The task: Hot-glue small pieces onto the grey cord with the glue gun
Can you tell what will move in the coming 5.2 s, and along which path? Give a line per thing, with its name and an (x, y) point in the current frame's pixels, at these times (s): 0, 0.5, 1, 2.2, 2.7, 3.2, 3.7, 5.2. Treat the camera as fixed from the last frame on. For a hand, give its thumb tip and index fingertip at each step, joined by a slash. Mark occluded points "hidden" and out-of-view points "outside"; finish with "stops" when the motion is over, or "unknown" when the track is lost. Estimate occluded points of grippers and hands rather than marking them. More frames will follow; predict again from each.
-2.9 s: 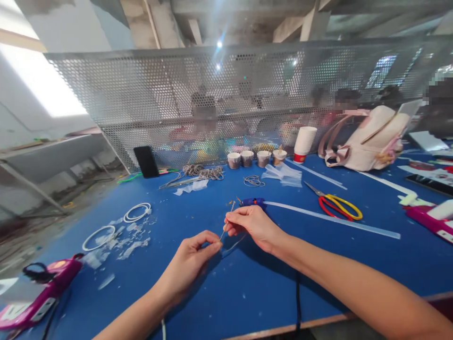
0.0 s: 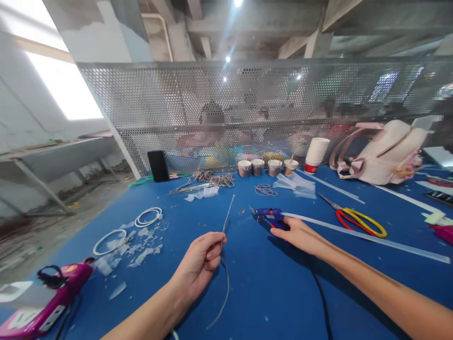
thin grey cord: (222, 249) (224, 247) (229, 249) (231, 251) (231, 252) (231, 252) (229, 250) (235, 253)
blue hot glue gun: (271, 217) (272, 216) (268, 239) (268, 243) (268, 241) (267, 246) (278, 218) (272, 224)
left hand: (225, 234)/(224, 241) (225, 236)/(225, 242) (229, 240)/(226, 246) (230, 242)/(225, 248) (231, 243)/(226, 248) (231, 242)/(227, 248) (230, 240)/(226, 246) (234, 239)/(230, 248)
right hand: (271, 229)/(269, 228) (264, 225)/(263, 231) (259, 248)/(265, 258) (257, 253)/(266, 264) (260, 250)/(266, 260) (259, 254)/(268, 264) (267, 223)/(268, 237) (230, 248)/(237, 248)

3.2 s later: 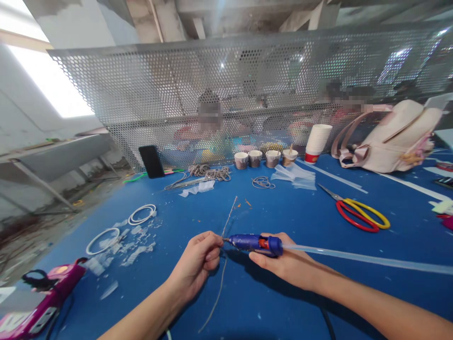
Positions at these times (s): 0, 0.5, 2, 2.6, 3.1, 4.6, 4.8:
thin grey cord: (224, 249) (222, 247) (226, 251) (226, 252) (229, 248) (228, 276) (233, 292)
blue hot glue gun: (258, 245) (271, 214) (267, 220) stops
left hand: (224, 240)/(219, 246) (223, 238)/(219, 243) (225, 238)/(221, 246) (228, 240)/(225, 246) (225, 236)/(222, 243) (229, 275)/(220, 280) (228, 295)/(219, 301)
right hand: (252, 252)/(262, 261) (261, 219)/(263, 233) (221, 247)/(229, 246) (225, 248)/(230, 250) (226, 246)/(232, 251) (226, 270)/(230, 263) (228, 277)/(232, 274)

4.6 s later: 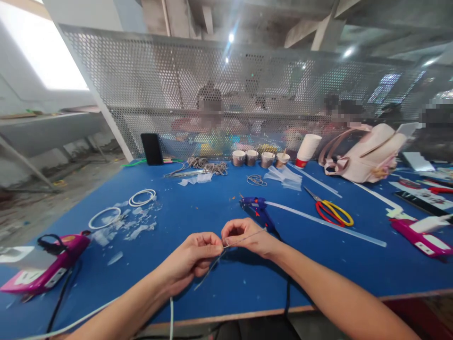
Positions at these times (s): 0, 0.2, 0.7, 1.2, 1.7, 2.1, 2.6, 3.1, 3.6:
thin grey cord: (224, 249) (227, 261) (217, 254) (217, 227) (225, 238) (225, 267) (207, 230) (216, 242) (222, 261)
left hand: (225, 247)/(217, 252) (222, 263)/(215, 268) (211, 246)/(209, 256) (214, 231)/(209, 241) (219, 246)/(209, 254) (217, 271)/(210, 280) (207, 234)/(202, 242) (214, 248)/(206, 256) (215, 267)/(212, 278)
right hand: (222, 244)/(225, 241) (223, 250)/(226, 249) (226, 249)/(228, 257) (222, 246)/(217, 249) (213, 253)/(215, 254) (218, 252)/(221, 256) (214, 252)/(213, 259) (215, 243)/(213, 248) (219, 252)/(222, 256)

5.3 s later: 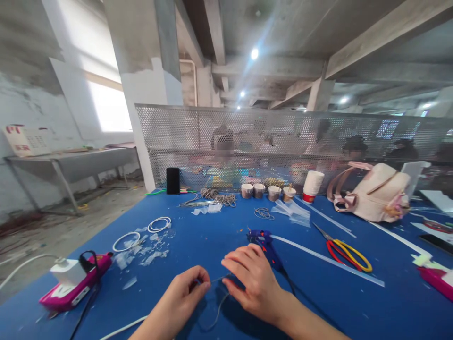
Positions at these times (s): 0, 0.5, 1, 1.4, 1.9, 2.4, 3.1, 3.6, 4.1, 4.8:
thin grey cord: (222, 297) (223, 295) (232, 247) (232, 244) (232, 244) (231, 250) (231, 249) (236, 252) (238, 252) (230, 243)
left hand: (212, 281)/(207, 291) (200, 270)/(216, 271) (229, 250)/(232, 256) (238, 244)/(236, 246) (234, 243)/(231, 246) (237, 244)/(235, 243) (235, 247)/(234, 249) (238, 260)/(236, 256) (236, 264)/(236, 255) (232, 244)/(229, 250)
right hand: (229, 277)/(223, 269) (226, 281)/(218, 288) (232, 251)/(231, 256) (233, 250)/(232, 257) (233, 249)/(233, 257) (233, 246)/(233, 253) (235, 246)/(232, 251) (239, 249)/(239, 251) (239, 253)/(240, 256) (237, 261)/(238, 265)

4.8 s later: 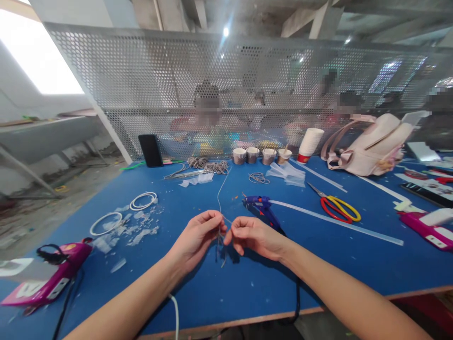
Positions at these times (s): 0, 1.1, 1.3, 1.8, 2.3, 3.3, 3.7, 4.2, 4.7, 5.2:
thin grey cord: (223, 216) (235, 228) (234, 230) (228, 223) (223, 222) (221, 231) (217, 245) (229, 242) (226, 244) (218, 220)
left hand: (226, 217)/(222, 223) (234, 239)/(233, 236) (235, 240)/(232, 238) (230, 229)/(225, 229) (225, 223)/(221, 225) (211, 234)/(212, 244) (206, 241)/(202, 256) (209, 263)/(203, 272) (205, 240)/(211, 234) (212, 220)/(213, 218)
right hand: (233, 234)/(234, 236) (234, 233)/(228, 228) (233, 230)/(234, 231) (230, 231)/(232, 233) (231, 233)/(229, 236) (233, 235)/(230, 241) (227, 248)/(225, 254) (225, 274)/(227, 279) (227, 249)/(229, 260) (223, 231)/(223, 239)

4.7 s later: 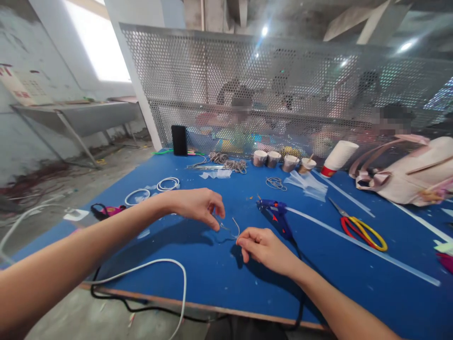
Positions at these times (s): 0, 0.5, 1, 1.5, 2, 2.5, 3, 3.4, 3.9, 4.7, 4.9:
thin grey cord: (237, 236) (233, 213) (236, 215) (260, 218) (255, 222) (254, 215) (249, 208) (244, 205) (236, 207) (229, 212) (227, 215)
left hand: (220, 228)/(225, 224) (228, 211)/(228, 210) (239, 212)/(239, 218) (261, 228)/(258, 233) (260, 225)/(252, 232) (253, 217)/(247, 222) (252, 211)/(246, 214) (244, 209)/(239, 211) (237, 204)/(233, 207) (231, 202)/(227, 204) (235, 200)/(227, 204)
right hand: (237, 241)/(238, 252) (237, 224)/(235, 232) (248, 214)/(243, 216) (261, 207)/(259, 209) (259, 206)/(256, 210) (266, 200)/(259, 206) (247, 210)/(243, 209) (246, 214)/(246, 217) (237, 237)/(240, 237) (227, 255)/(219, 255) (219, 288)/(225, 277)

